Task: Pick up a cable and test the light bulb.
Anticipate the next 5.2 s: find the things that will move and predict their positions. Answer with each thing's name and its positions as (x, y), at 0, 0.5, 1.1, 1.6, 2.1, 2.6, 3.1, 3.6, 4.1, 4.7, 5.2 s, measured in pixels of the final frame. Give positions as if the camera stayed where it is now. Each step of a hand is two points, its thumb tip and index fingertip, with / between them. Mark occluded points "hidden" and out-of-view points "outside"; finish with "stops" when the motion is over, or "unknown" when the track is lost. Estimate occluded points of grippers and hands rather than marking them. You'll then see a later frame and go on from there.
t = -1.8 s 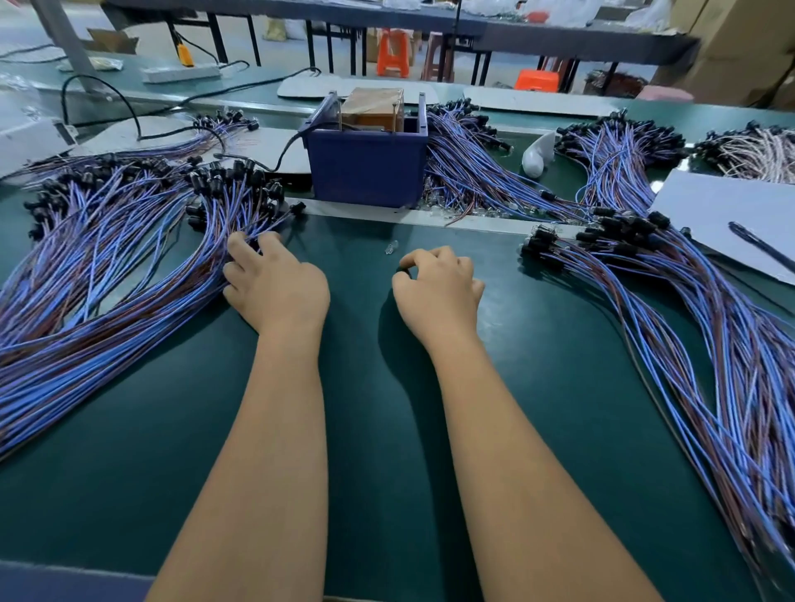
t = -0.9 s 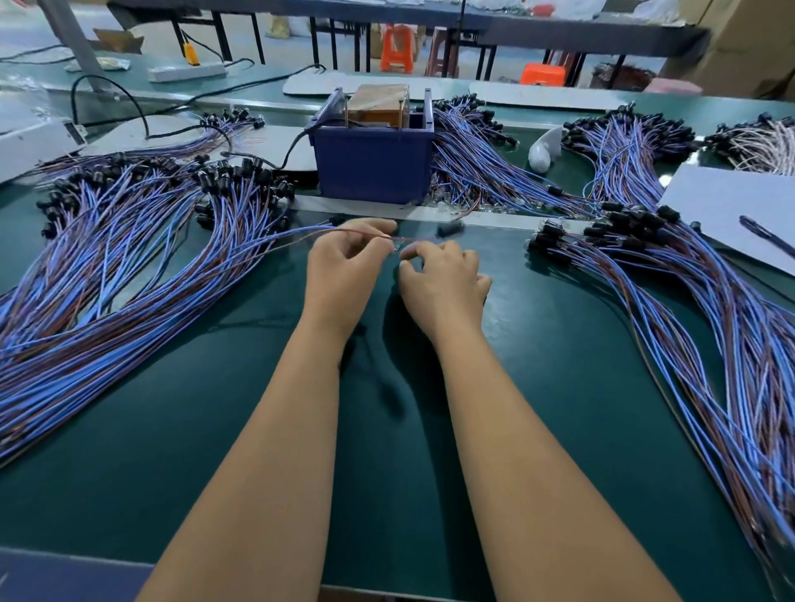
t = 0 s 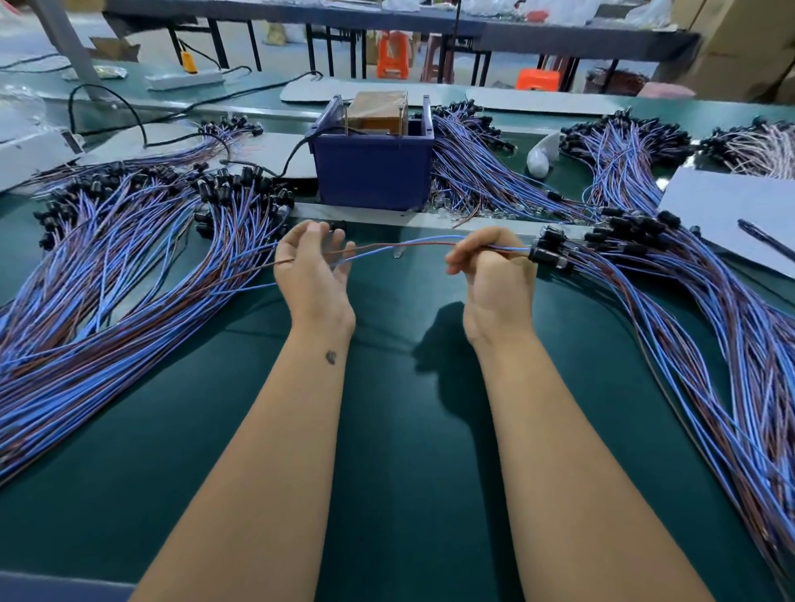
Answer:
blue and brown bulb cable: (393, 246) (370, 324) (399, 303) (423, 306) (405, 294) (403, 287) (424, 281) (421, 281) stops
left hand: (317, 231)/(314, 228) (349, 221)/(389, 230) (395, 239)/(411, 226) (397, 246)/(422, 251) (381, 239)/(405, 248) (341, 226)/(366, 239) (339, 238)/(361, 229) (340, 246)/(350, 228) (333, 239)/(343, 224) stops
right hand: (462, 273)/(456, 252) (379, 270)/(383, 273) (378, 275)/(374, 274) (413, 248)/(413, 243) (405, 260)/(383, 243) (403, 244)/(415, 217) (433, 245)/(431, 217) (429, 251)/(428, 221) (427, 250)/(425, 220) stops

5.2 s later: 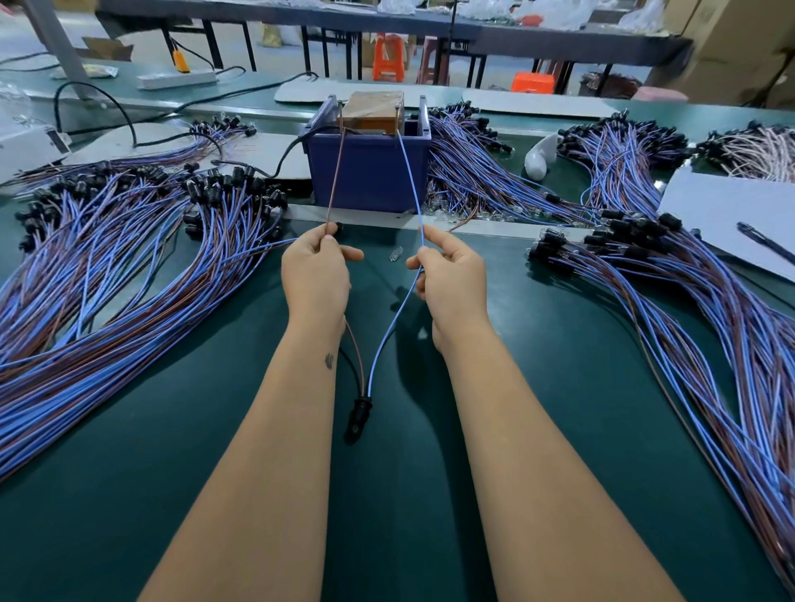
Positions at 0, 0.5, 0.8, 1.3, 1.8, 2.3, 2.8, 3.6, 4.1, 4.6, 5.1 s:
blue and brown bulb cable: (414, 282) (414, 282) (414, 283) (399, 291) (406, 293) (369, 239) (507, 261) (712, 348) (748, 389) (786, 383) (786, 383)
small bundle of blue and brown cables: (671, 355) (671, 355) (671, 355) (671, 355) (671, 355) (671, 355) (671, 355) (671, 355) (739, 382) hidden hidden
left hand: (324, 244)/(332, 227) (324, 244)/(332, 227) (325, 244)/(333, 227) (386, 241)/(400, 245) (382, 232)/(391, 256) (325, 218)/(326, 223) (453, 268)/(449, 274) (515, 320)/(545, 335) (422, 291)/(446, 298) (416, 278)/(431, 287) (316, 262)/(298, 239)
right hand: (422, 256)/(419, 225) (422, 255)/(419, 225) (422, 255)/(420, 224) (396, 259)/(386, 243) (396, 257)/(384, 235) (362, 276)/(366, 290) (551, 220)/(533, 224) (541, 264)/(539, 261) (608, 293)/(617, 291) (452, 263)/(444, 255) (425, 278)/(403, 279)

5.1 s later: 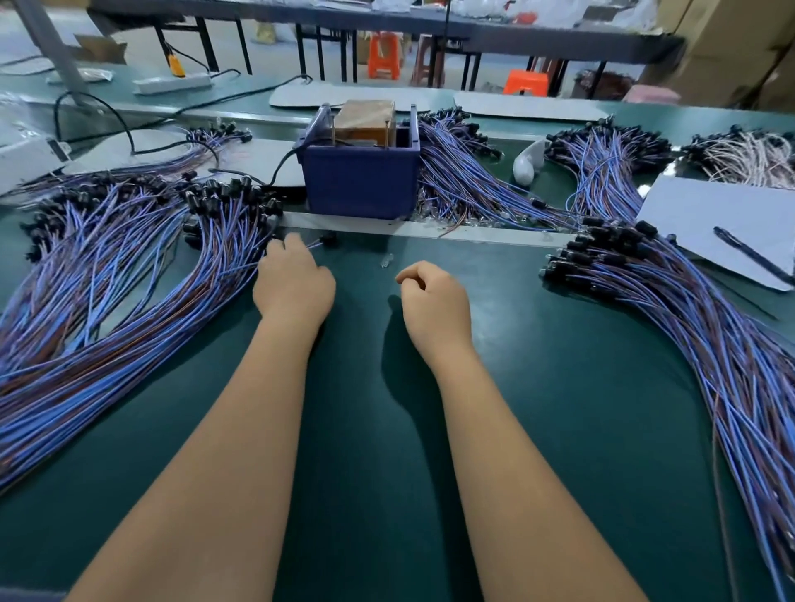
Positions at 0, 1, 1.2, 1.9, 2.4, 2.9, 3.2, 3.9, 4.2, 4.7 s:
blue and brown bulb cable: (263, 263) (453, 290) (457, 293) (415, 286) (385, 286) (356, 287) (354, 297) (347, 287) stops
left hand: (311, 269)/(294, 247) (427, 270)/(447, 312) (388, 260)/(413, 264) (406, 271)/(421, 271) (367, 251)/(381, 246) (323, 237)/(349, 239) (345, 271)/(361, 256) (334, 254)/(332, 228) (332, 253)/(340, 238) (333, 252)/(337, 237)
right hand: (414, 284)/(393, 285) (456, 241)/(433, 250) (448, 240)/(439, 249) (395, 242)/(367, 242) (382, 277)/(357, 251) (434, 261)/(425, 239) (425, 257)/(407, 251) (424, 247)/(413, 232) (434, 255)/(419, 246) (443, 247)/(429, 235)

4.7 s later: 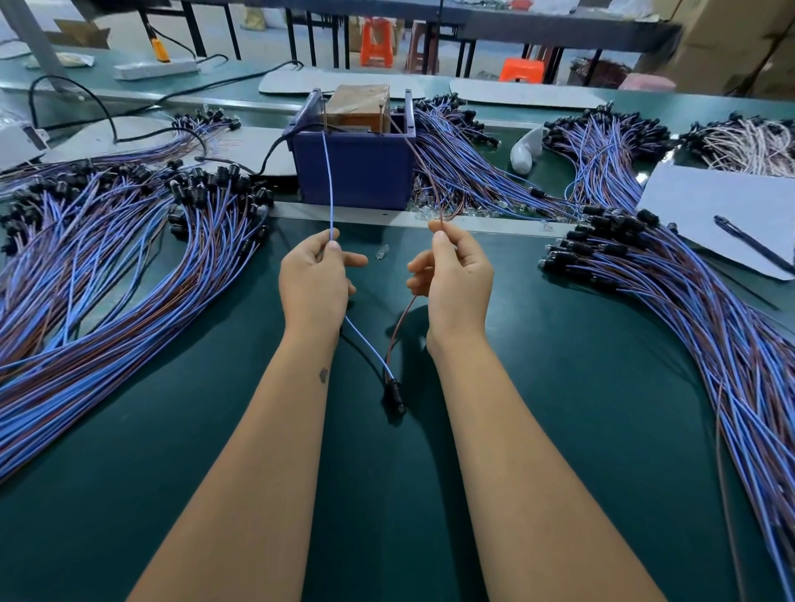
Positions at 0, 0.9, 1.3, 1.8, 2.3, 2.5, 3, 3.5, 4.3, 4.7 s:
blue and brown bulb cable: (339, 283) (340, 278) (342, 281) (367, 281) (354, 227) (396, 253) (478, 334) (699, 345) (658, 333) (658, 333)
left hand: (326, 244)/(330, 228) (331, 244)/(337, 226) (335, 243)/(345, 229) (379, 242)/(390, 254) (335, 220)/(336, 223) (401, 257)/(403, 251) (445, 328)/(473, 327) (433, 316)/(468, 320) (288, 274)/(287, 263) (300, 274)/(280, 257)
right hand: (440, 238)/(426, 225) (437, 238)/(424, 225) (430, 239)/(417, 228) (374, 261)/(361, 265) (397, 248)/(396, 259) (463, 223)/(456, 216) (523, 267)/(509, 255) (608, 287)/(619, 278) (399, 280)/(386, 277) (404, 276)/(386, 278)

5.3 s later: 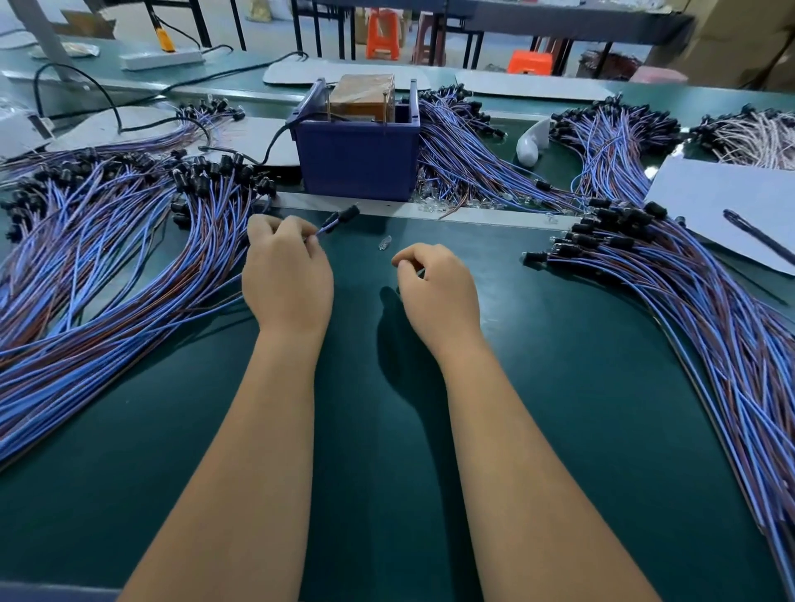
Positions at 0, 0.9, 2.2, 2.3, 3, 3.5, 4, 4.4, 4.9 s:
blue and brown bulb cable: (246, 273) (379, 252) (391, 278) (394, 278) (342, 283) (334, 282) (332, 282) (331, 280) (327, 277)
left hand: (301, 235)/(303, 228) (431, 310)/(455, 318) (379, 242)/(400, 250) (375, 243)/(397, 250) (336, 239)/(363, 234) (321, 249)/(348, 233) (320, 249)/(334, 222) (318, 249)/(328, 220) (314, 246)/(322, 217)
right hand: (409, 261)/(390, 262) (408, 234)/(385, 242) (389, 255)/(381, 262) (388, 257)/(380, 264) (430, 232)/(422, 236) (431, 249)/(418, 233) (427, 244)/(416, 229) stops

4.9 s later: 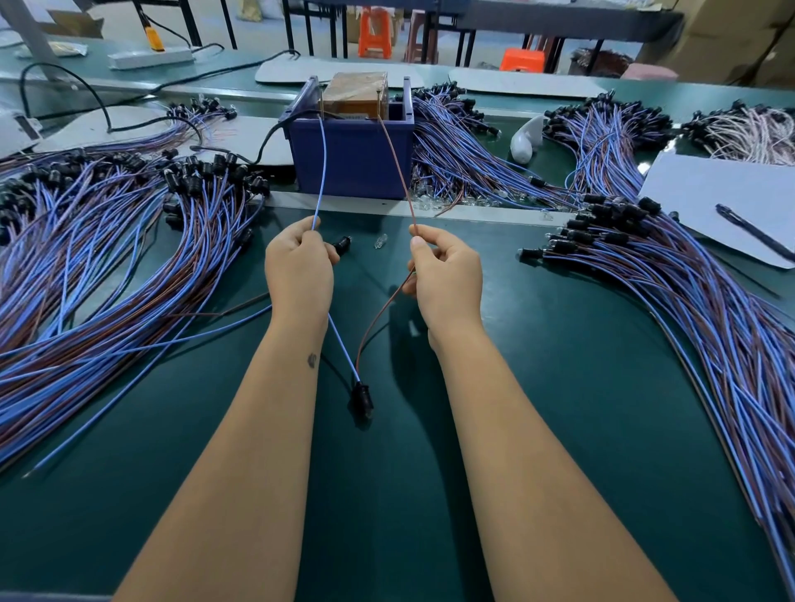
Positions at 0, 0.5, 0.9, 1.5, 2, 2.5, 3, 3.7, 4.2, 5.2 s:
blue and brown bulb cable: (322, 276) (322, 272) (321, 273) (322, 273) (322, 275) (361, 269) (347, 220) (462, 309) (665, 305) (624, 329)
blue and brown bulb cable: (211, 331) (211, 331) (211, 331) (211, 331) (211, 331) (211, 331) (211, 331) (211, 331) (211, 331) (309, 254)
left hand: (307, 245)/(316, 216) (306, 241)/(313, 216) (307, 238)/(312, 215) (307, 239)/(314, 216) (308, 237)/(316, 214) (362, 232)/(381, 228) (315, 205)/(327, 209) (446, 314)/(469, 302) (409, 272)/(432, 266) (408, 247)/(424, 233)
right hand: (422, 240)/(410, 226) (423, 241)/(411, 226) (421, 239)/(409, 224) (418, 238)/(406, 224) (420, 238)/(407, 224) (379, 238)/(372, 238) (369, 250)/(374, 273) (483, 251)/(471, 231) (591, 282)/(568, 272) (410, 221)/(375, 235)

